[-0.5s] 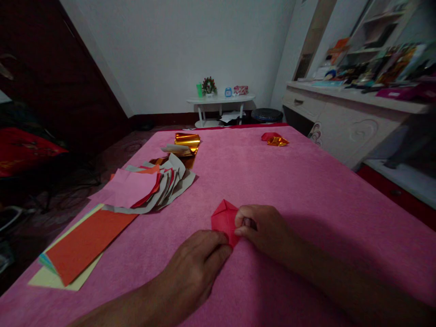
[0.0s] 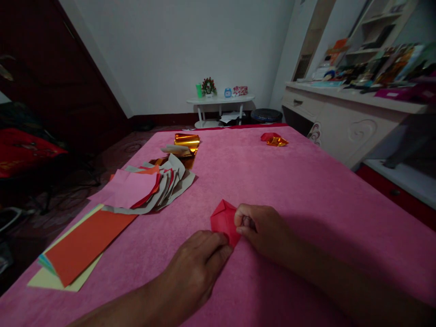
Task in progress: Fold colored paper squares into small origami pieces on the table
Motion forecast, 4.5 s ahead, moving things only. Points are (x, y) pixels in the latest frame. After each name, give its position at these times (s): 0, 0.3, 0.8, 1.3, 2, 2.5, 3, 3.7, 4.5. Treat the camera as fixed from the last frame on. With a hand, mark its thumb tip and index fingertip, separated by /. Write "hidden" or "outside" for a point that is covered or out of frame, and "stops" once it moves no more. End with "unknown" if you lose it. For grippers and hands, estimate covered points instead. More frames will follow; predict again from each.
red origami paper: (225, 223) (225, 223) (225, 223) (225, 223) (225, 224) (224, 226) (225, 225) (231, 223) (234, 224)
left hand: (225, 258)/(238, 247) (221, 259)/(238, 242) (228, 256)/(237, 247) (225, 259)/(240, 247) (227, 259)/(240, 247) (198, 215)/(215, 208) (202, 232)/(224, 228) (232, 253)/(235, 241) (230, 245)/(234, 249)
right hand: (246, 229)/(243, 229) (248, 229)/(242, 229) (250, 230)/(245, 233) (246, 224)/(247, 229) (245, 234)/(241, 236) (238, 250)/(235, 251) (239, 252)/(234, 253) (252, 238)/(248, 243) (258, 237)/(250, 236)

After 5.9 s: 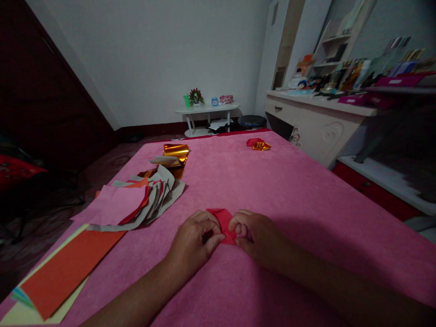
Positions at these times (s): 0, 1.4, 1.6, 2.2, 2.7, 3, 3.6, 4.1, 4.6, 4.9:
left hand: (223, 234)/(221, 240) (221, 233)/(218, 241) (222, 233)/(217, 240) (228, 236)/(230, 230) (228, 235)/(233, 228) (228, 236)/(231, 231) (197, 223)/(212, 221) (212, 245)/(221, 238) (212, 247)/(223, 240) (217, 249)/(231, 240)
right hand: (245, 239)/(233, 236) (245, 241)/(233, 237) (245, 241)/(233, 236) (245, 240)/(234, 236) (247, 247)/(241, 255) (240, 250)/(234, 246) (240, 221)/(240, 231) (240, 224)/(237, 231) (241, 233)/(235, 235) (241, 227)/(231, 225)

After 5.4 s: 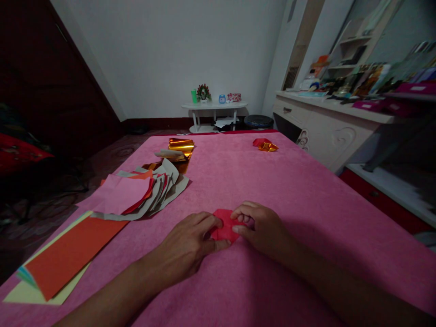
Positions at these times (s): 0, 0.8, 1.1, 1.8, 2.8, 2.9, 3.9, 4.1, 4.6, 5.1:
red origami paper: (225, 225) (226, 225) (225, 226) (225, 218) (224, 216) (224, 216) (216, 217) (217, 214) (219, 210) (220, 208)
left hand: (217, 247)/(238, 243) (209, 243)/(231, 240) (206, 235)/(225, 226) (216, 218)/(214, 229) (219, 220)/(211, 214) (219, 220)/(211, 214) (208, 208)/(202, 224) (206, 205)/(198, 224) (195, 198)/(205, 204) (213, 216)/(216, 203)
right hand: (239, 227)/(235, 223) (242, 225)/(238, 231) (247, 234)/(238, 234) (242, 219)/(245, 229) (241, 217)/(239, 213) (239, 219)/(238, 214) (224, 209)/(236, 224) (227, 205)/(231, 218) (231, 199)/(230, 196) (232, 198)/(230, 198)

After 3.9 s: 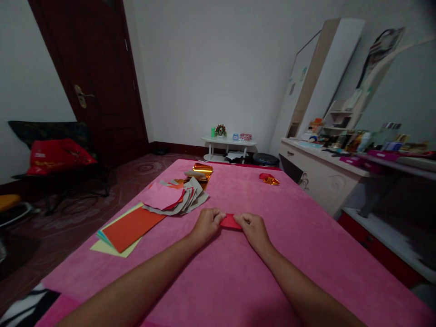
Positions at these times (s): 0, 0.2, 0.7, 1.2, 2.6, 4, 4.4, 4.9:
left hand: (226, 213)/(220, 224) (224, 211)/(217, 223) (220, 203)/(224, 211) (230, 218)/(231, 211) (226, 213)/(220, 222) (224, 209)/(221, 221) (226, 211)/(222, 224) (223, 207)/(219, 224)
right hand: (236, 216)/(244, 228) (239, 213)/(240, 224) (242, 210)/(240, 210) (242, 210)/(240, 211) (240, 213)/(241, 221) (238, 212)/(237, 223) stops

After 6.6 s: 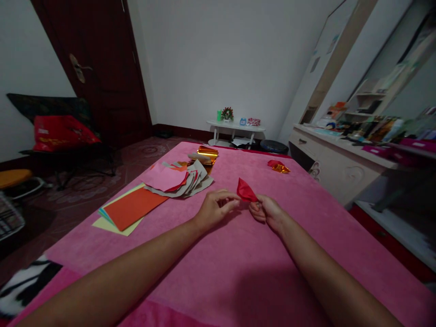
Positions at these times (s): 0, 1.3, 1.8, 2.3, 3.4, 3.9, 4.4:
red origami paper: (246, 192) (234, 194) (235, 195) (233, 196) (269, 175) (283, 169) (299, 166)
left hand: (240, 202)/(241, 201) (236, 199)/(232, 205) (231, 195)/(228, 195) (225, 190)/(227, 189) (230, 198)/(230, 195) (233, 204)/(234, 207) (235, 204)/(235, 208)
right hand: (251, 199)/(257, 208) (241, 196)/(239, 210) (242, 198)/(242, 204) (245, 201)/(243, 202) (280, 184)/(279, 184) (293, 174)/(293, 175) (309, 172)/(309, 173)

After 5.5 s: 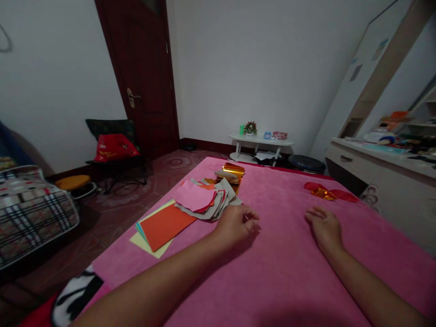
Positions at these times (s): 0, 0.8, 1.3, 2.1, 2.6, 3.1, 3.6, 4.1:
pink paper square: (193, 194) (206, 192) (271, 229) (266, 216) (264, 218) (266, 225) (266, 222) (267, 219)
left hand: (254, 221)/(258, 220) (204, 196)/(205, 197) (272, 258)/(269, 254) (264, 224)/(253, 226) (262, 226)/(249, 199) (266, 220)/(260, 222) (255, 208)/(248, 221) (254, 206)/(251, 215)
right hand: (304, 214)/(307, 207) (296, 215)/(299, 207) (300, 242)/(281, 228) (279, 223)/(282, 228) (274, 223)/(278, 217) (272, 225)/(269, 221) (281, 216)/(281, 224) (284, 215)/(283, 223)

